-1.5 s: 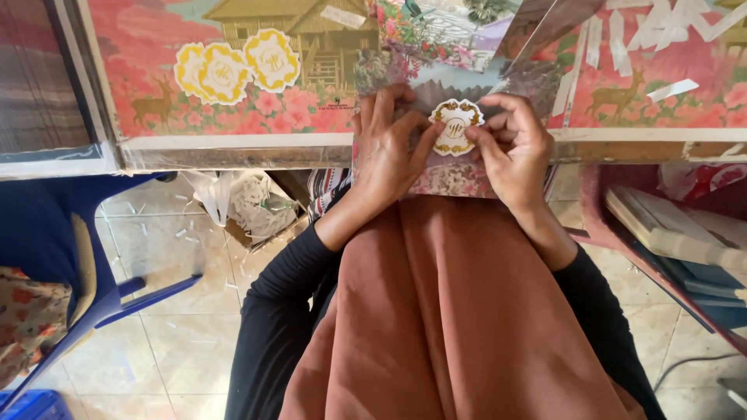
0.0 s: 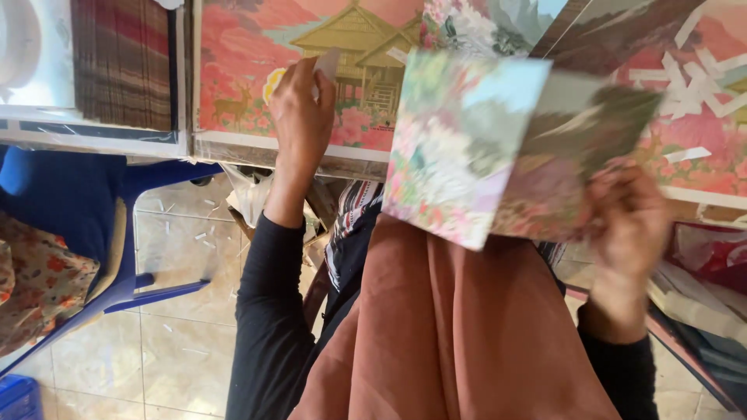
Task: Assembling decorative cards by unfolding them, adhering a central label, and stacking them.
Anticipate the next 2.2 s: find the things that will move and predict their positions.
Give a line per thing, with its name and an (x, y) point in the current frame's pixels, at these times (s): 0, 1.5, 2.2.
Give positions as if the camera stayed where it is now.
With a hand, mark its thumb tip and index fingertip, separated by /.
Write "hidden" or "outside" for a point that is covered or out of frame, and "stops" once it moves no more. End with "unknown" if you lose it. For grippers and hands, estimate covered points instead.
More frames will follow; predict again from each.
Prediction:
floral landscape folding card: (519, 152) (489, 145) (487, 152)
white and gold monogram label: (326, 66) (555, 136) (489, 153)
left hand: (315, 78)/(318, 77) (534, 168)/(543, 134) (469, 148)/(455, 153)
right hand: (597, 179)/(609, 181) (551, 156)/(560, 143) (502, 157)/(512, 144)

